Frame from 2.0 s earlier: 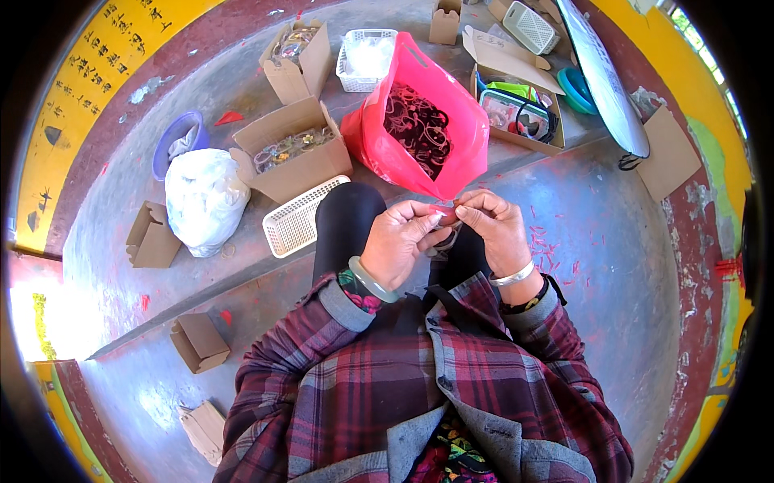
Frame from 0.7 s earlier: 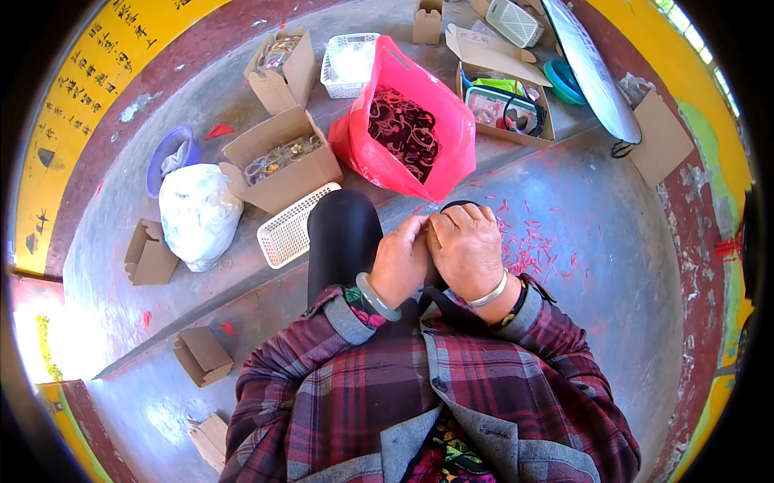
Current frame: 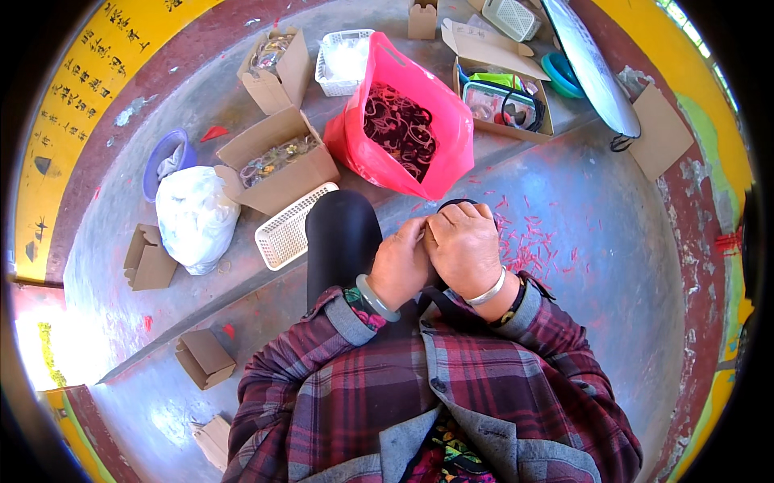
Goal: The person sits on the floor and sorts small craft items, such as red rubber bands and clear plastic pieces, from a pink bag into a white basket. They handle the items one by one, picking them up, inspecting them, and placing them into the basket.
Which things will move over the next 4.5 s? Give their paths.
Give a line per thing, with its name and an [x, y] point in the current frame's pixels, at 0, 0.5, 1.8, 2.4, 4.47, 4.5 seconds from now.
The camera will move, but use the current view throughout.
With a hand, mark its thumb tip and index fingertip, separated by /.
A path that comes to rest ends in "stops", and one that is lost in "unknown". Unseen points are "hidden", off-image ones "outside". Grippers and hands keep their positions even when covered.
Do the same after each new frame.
clear plastic packet containing a hair tie: hidden hidden [428, 236] [430, 239] [444, 253] [445, 252]
left hand: [421, 238]/[429, 220] [426, 229]/[429, 218] [412, 218]/[423, 219] [415, 221]/[425, 221] [429, 231]/[439, 229] [429, 231]/[439, 229]
right hand: [434, 229]/[438, 227] [439, 222]/[444, 221] [535, 257]/[536, 254] [569, 249]/[560, 244] [456, 237]/[448, 227] [455, 237]/[447, 227]

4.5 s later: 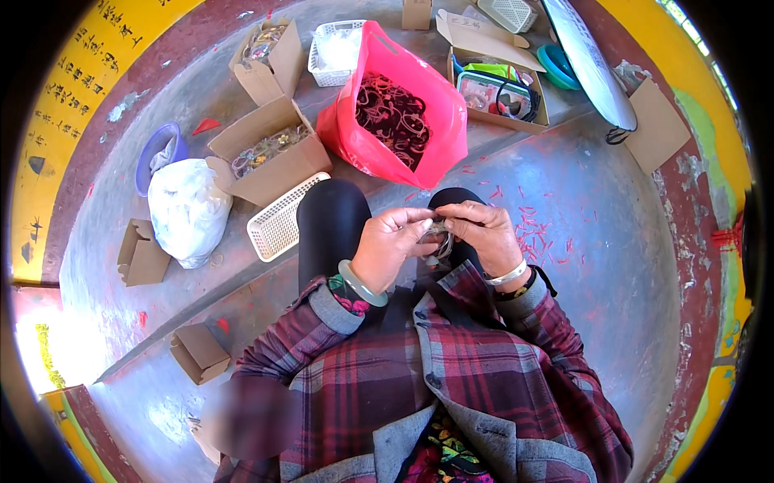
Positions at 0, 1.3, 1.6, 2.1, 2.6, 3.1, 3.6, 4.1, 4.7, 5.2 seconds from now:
clear plastic packet containing a hair tie: [438, 240] [434, 240] [431, 228] [431, 236] [432, 233] [433, 228] [436, 236] [422, 239] [289, 160] hidden
left hand: [422, 219]/[432, 217] [423, 221]/[427, 223] [416, 216]/[420, 217] [421, 217]/[427, 217] [413, 212]/[423, 217] [411, 210]/[424, 209] [428, 223]/[432, 224] [421, 225]/[423, 226] [263, 167]/[268, 163] [230, 180]/[230, 177]
right hand: [449, 225]/[440, 215] [443, 231]/[435, 224] [457, 218]/[446, 203] [440, 217]/[437, 216] [461, 204]/[446, 213] [446, 215]/[443, 214] [451, 216]/[448, 220] [437, 221]/[440, 223] [452, 196]/[443, 201] [448, 200]/[440, 206]

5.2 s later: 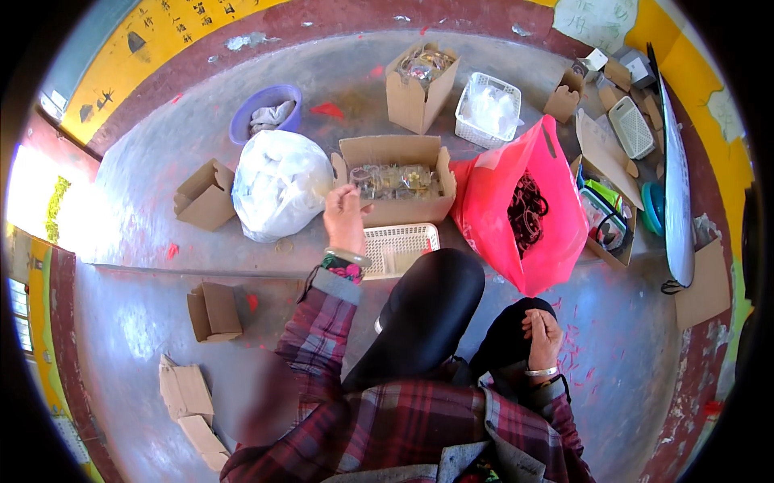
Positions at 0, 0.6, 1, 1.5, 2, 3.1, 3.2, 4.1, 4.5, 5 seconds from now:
small clear plastic bag with red strip: hidden [414, 257] [414, 257] [407, 245] [415, 249] [418, 251] [418, 252] [460, 232] [522, 295] [545, 338]
left hand: [353, 191]/[352, 187] [380, 253]/[377, 251] [403, 267]/[401, 249] [393, 250]/[390, 236] [401, 245]/[397, 245] [404, 252]/[401, 250] [403, 252]/[402, 250] [429, 247]/[434, 247] [491, 311]/[498, 309] [505, 338]/[511, 330]
right hand: [537, 312]/[528, 313] [539, 317]/[536, 314] [536, 315]/[535, 313] [536, 313]/[534, 311] [536, 313]/[534, 311] [534, 314]/[533, 312] [535, 314]/[533, 312] [530, 315]/[530, 313] [533, 332]/[524, 316] [536, 336]/[532, 336]

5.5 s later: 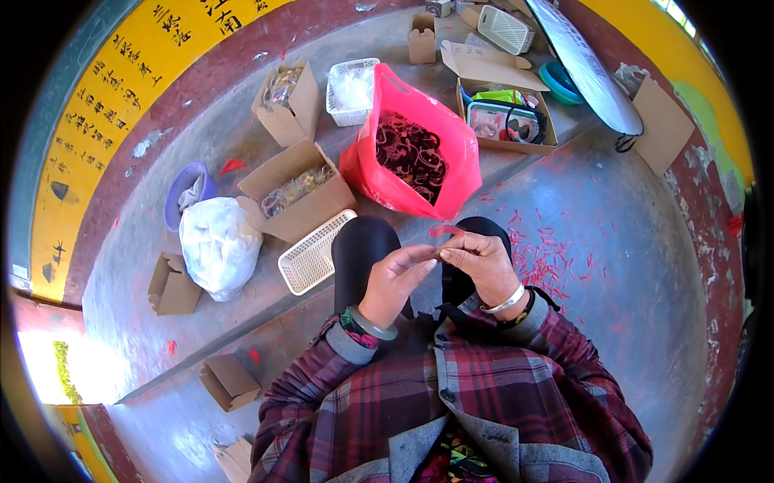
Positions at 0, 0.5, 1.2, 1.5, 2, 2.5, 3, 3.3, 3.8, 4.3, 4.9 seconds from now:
small clear plastic bag with red strip: [443, 240] [435, 235] [443, 224] [457, 228] [442, 221] [456, 238] [449, 240] [452, 237] [448, 260] [446, 243] [444, 225]
left hand: [429, 262]/[432, 251] [418, 250]/[421, 247] [430, 250]/[427, 240] [442, 249]/[425, 218] [432, 240]/[436, 239] [437, 249]/[439, 243] [438, 251]/[437, 242] [441, 261]/[444, 253] [441, 268]/[444, 257] [453, 279]/[456, 261] [458, 247]/[462, 221]
right hand: [445, 253]/[441, 255] [450, 245]/[447, 230] [449, 239]/[441, 238] [460, 243]/[454, 241] [456, 250]/[451, 244] [457, 254]/[456, 230] [460, 247]/[461, 244] [457, 249]/[457, 246] [454, 265]/[453, 261] [449, 268]/[455, 270] [451, 234]/[455, 234]

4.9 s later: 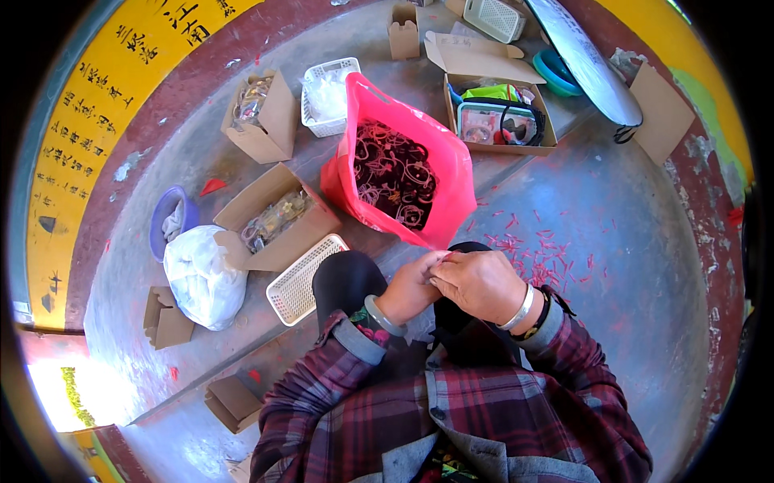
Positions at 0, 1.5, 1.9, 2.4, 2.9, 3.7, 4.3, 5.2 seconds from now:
small clear plastic bag with red strip: [435, 266] [411, 257] [414, 260] [412, 264] [406, 245] [431, 291] [440, 300] [442, 307]
gray hair tie with charm: hidden hidden hidden [408, 210] [446, 205] [462, 294] [454, 297] [452, 293]
left hand: [451, 286]/[455, 257] [403, 255]/[412, 241] [405, 259]/[413, 245] [401, 262]/[410, 249] [399, 248]/[410, 242] [431, 292]/[439, 287] [438, 300]/[451, 295] [435, 298]/[451, 292]
right hand: [443, 282]/[447, 280] [425, 205]/[420, 203] [402, 222]/[405, 221] [411, 208]/[412, 209] [449, 208]/[446, 206] [459, 298]/[456, 292] [462, 302]/[462, 296] [454, 316]/[450, 304]

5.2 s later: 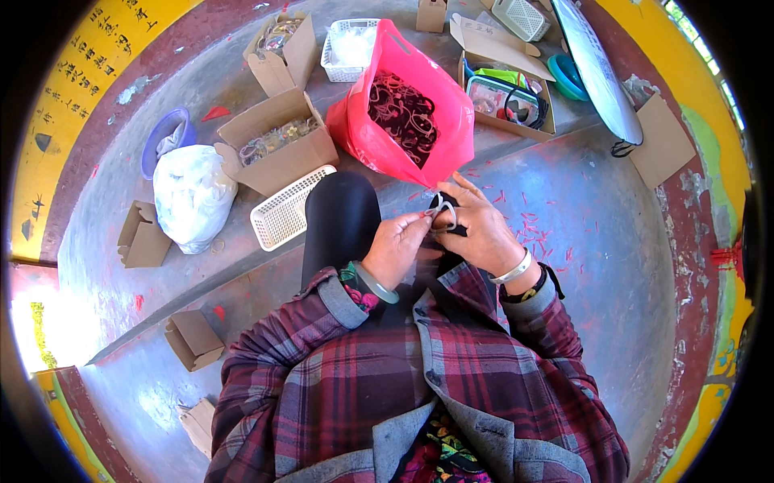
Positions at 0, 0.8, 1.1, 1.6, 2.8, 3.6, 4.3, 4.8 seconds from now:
gray hair tie with charm: [444, 215] [448, 215] [446, 215] [446, 223] [437, 231] [437, 224] [433, 231] hidden
right hand: [444, 239]/[441, 226] [448, 234]/[447, 228] [452, 236]/[443, 226] [444, 248]/[436, 240] [448, 225]/[445, 219] [456, 222]/[439, 208] [448, 232]/[420, 191] [441, 247]/[414, 203]

